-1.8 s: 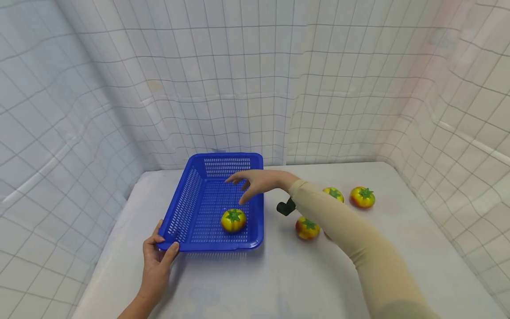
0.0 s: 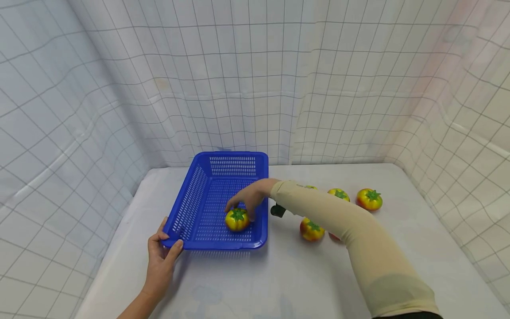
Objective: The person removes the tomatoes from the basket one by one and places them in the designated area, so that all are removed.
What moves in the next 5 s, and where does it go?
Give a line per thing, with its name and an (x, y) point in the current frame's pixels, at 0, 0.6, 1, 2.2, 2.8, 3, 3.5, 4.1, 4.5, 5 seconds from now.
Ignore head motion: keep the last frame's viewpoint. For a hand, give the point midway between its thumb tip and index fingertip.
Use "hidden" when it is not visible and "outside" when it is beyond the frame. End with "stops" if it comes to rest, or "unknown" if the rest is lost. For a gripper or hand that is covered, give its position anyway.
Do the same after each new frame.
yellow-red tomato with green stem: (237, 220) (237, 220) (236, 220) (234, 216) (236, 207) (236, 204) (244, 194) (271, 185) (291, 186) (320, 189)
right hand: (230, 216) (229, 218) (229, 218) (227, 215) (229, 207) (230, 204) (237, 194) (263, 184) (284, 186) (313, 188)

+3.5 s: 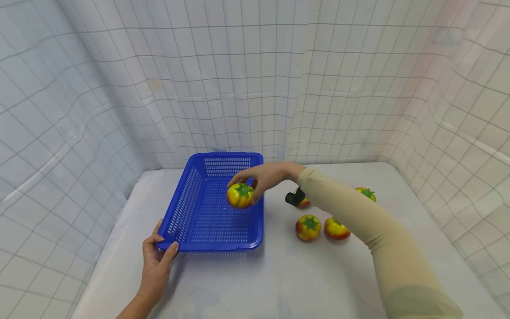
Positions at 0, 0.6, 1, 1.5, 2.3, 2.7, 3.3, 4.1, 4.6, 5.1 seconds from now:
yellow-red tomato with green stem: (240, 195) (266, 185) (286, 186) (314, 188) (347, 199) (358, 206) (365, 211) (371, 214) (374, 217) (375, 221)
right hand: (233, 195) (258, 184) (279, 186) (308, 188) (340, 198) (350, 204) (359, 210) (364, 214) (367, 215) (369, 219)

